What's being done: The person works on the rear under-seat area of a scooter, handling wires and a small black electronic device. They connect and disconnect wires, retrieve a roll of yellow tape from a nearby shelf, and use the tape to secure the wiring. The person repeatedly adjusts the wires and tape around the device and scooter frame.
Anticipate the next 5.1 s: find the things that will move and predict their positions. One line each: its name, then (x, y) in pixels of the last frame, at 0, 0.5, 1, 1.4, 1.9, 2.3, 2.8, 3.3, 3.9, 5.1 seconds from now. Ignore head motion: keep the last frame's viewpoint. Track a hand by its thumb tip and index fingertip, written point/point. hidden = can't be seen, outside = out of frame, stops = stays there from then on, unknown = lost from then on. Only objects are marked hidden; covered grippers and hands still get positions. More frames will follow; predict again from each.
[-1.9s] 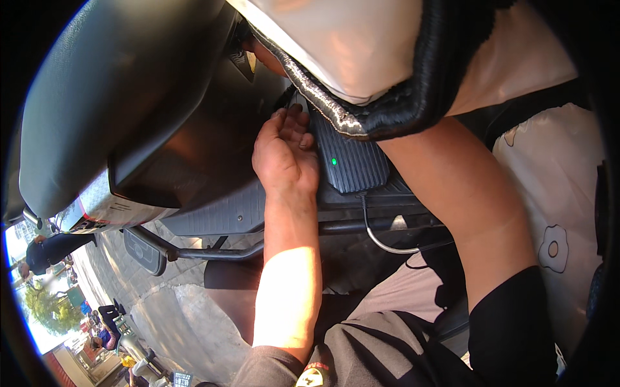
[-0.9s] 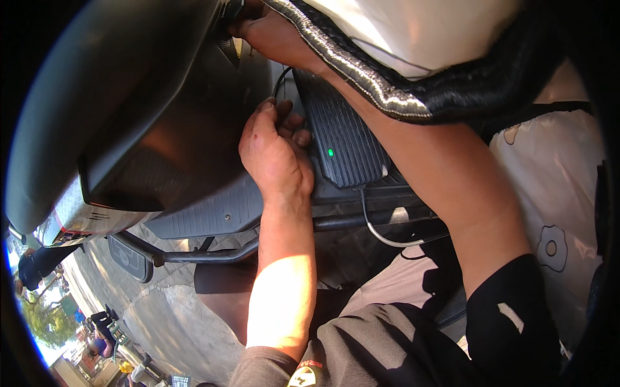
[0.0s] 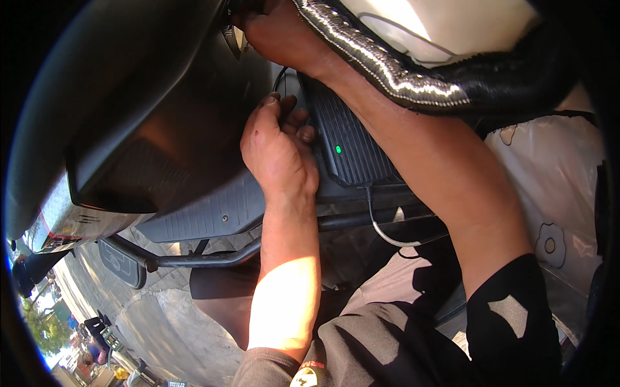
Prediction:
black charger plug with cable: (279, 104) (275, 80) (270, 66) (266, 55) (267, 66) (270, 63) (273, 62) (272, 60) (272, 59) (276, 85)
thin test wires with black connector: hidden (292, 42) (287, 43) (289, 37) (262, 33) (253, 30) (264, 32) (265, 29) (265, 29) (258, 36)
left hand: (269, 102)/(276, 93) (271, 83)/(270, 75) (282, 69)/(286, 65) (276, 58)/(284, 54) (278, 64)/(280, 65) (280, 66)/(279, 56) (281, 66)/(274, 52) (273, 55)/(274, 49) (271, 47)/(276, 50) (287, 86)/(279, 67)
right hand: (238, 29)/(240, 24) (302, 16)/(302, 12) (338, 14)/(339, 10) (308, 17)/(311, 12) (262, 46)/(263, 41) (253, 43)/(254, 41) (265, 41)/(265, 40) (267, 41)/(267, 42) (270, 42)/(269, 40) (261, 45)/(264, 43)

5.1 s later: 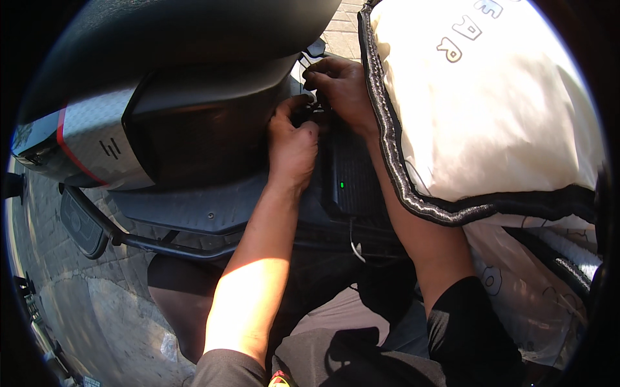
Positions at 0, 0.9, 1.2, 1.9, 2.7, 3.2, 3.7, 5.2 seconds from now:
black charger plug with cable: (304, 112) (300, 100) (303, 99) (301, 97) (298, 101) (288, 100) (281, 105) (294, 115)
thin test wires with black connector: (306, 66) (305, 67) (304, 67) (305, 64) (303, 66) (301, 64) (299, 66) (328, 69)
left hand: (315, 117)/(311, 99) (308, 103)/(302, 91) (311, 104)/(302, 88) (312, 100)/(306, 94) (312, 91)/(303, 85) (300, 85)/(304, 84) (297, 88)/(297, 84) (311, 106)/(307, 108)
right hand: (305, 74)/(306, 73) (306, 75)/(303, 72) (306, 75)/(302, 70) (308, 75)/(304, 70) (308, 75)/(304, 72) (304, 73)/(301, 72) (302, 76)/(299, 73) (316, 87)/(318, 87)

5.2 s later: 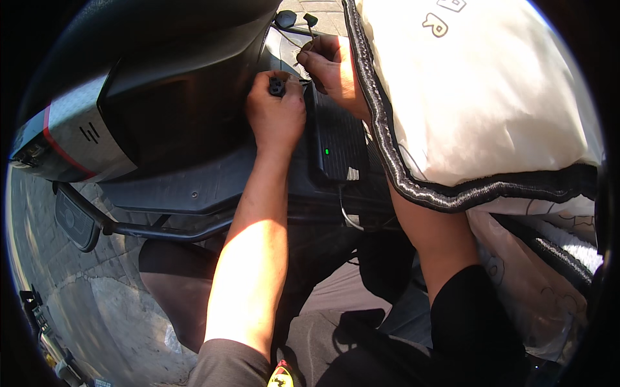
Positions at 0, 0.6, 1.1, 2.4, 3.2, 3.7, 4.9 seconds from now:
black charger plug with cable: (277, 87) (297, 85) (297, 82) (298, 87) (295, 78) (286, 78) (264, 71)
thin test wires with black connector: (308, 39) (299, 49) (300, 61) (284, 68) (299, 51) (285, 44) (341, 65)
left hand: (293, 76)/(289, 79) (306, 90)/(298, 84) (307, 87)/(299, 82) (313, 90)/(298, 85) (298, 84)/(293, 63) (291, 87)/(284, 69) (278, 67)/(271, 55)
right hand: (296, 57)/(299, 57) (307, 72)/(304, 63) (303, 75)/(300, 61) (297, 73)/(291, 66) (300, 60)/(297, 61) (282, 42)/(283, 38) (268, 28)/(268, 25)

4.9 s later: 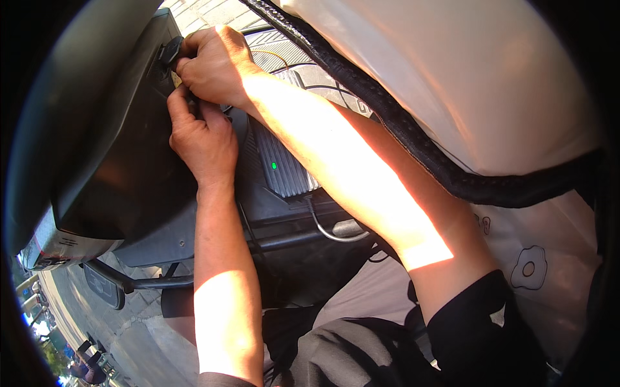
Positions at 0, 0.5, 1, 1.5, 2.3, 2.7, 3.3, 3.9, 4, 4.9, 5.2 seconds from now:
black charger plug with cable: (195, 104) (192, 101) (193, 98) (194, 96) (199, 96) (199, 99) (202, 98) (223, 123) (223, 125) hidden hidden
thin test wires with black connector: (271, 56) (267, 48) (274, 51) (278, 54) (196, 64) (280, 68) (258, 53) (217, 74) (217, 74) hidden hidden
left hand: (205, 93)/(195, 85) (208, 88)/(192, 79) (206, 86)/(191, 78) (207, 87)/(192, 78) (214, 89)/(187, 80) (218, 102)/(183, 85) (226, 107)/(186, 87) (229, 115)/(192, 101) (229, 116)/(195, 103) (236, 222)/(229, 203) (188, 339)/(182, 319)
right hand: (174, 64)/(178, 58) (176, 61)/(177, 58) (184, 62)/(186, 56) (190, 63)/(193, 50) (196, 61)/(202, 50) (303, 49)/(309, 46) (278, 53)/(281, 44) (277, 49)/(279, 36) (277, 48)/(278, 36) (268, 69)/(282, 44) (297, 76)/(265, 93)

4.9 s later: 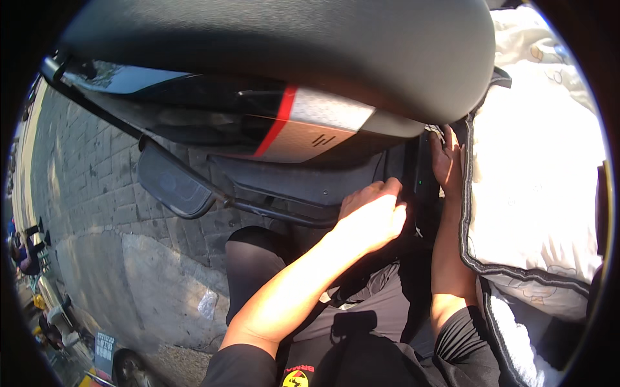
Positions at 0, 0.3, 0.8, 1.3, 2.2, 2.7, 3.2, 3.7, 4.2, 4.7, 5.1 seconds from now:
left hand: (400, 204)/(391, 190) (359, 265)/(346, 250) (178, 382)/(177, 370) outside outside outside outside outside outside outside outside
right hand: (433, 131)/(441, 119) (450, 153)/(429, 145) (160, 276)/(175, 278) (96, 294)/(101, 290) outside outside outside outside outside outside outside

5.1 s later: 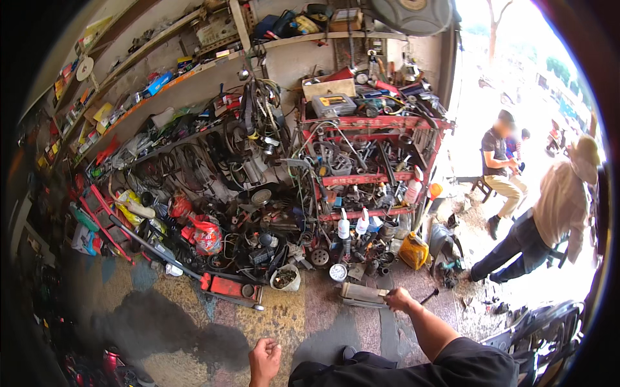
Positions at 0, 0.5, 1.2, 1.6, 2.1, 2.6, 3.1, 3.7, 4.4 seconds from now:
left hand: (279, 346)/(274, 342) (270, 271)/(266, 269) (267, 234)/(264, 232) (270, 227)/(268, 226) (258, 225)/(258, 224) (264, 219)/(263, 218) (270, 220)/(267, 221) (261, 218)/(259, 219) (251, 190)/(249, 191)
right hand: (384, 300)/(387, 305) (382, 306)/(382, 308) (348, 238)/(352, 243) (336, 150)/(339, 148) (325, 114)/(339, 111) (394, 113)/(400, 116) (408, 124)/(413, 125) (426, 129)/(428, 131) (414, 134)/(418, 134)

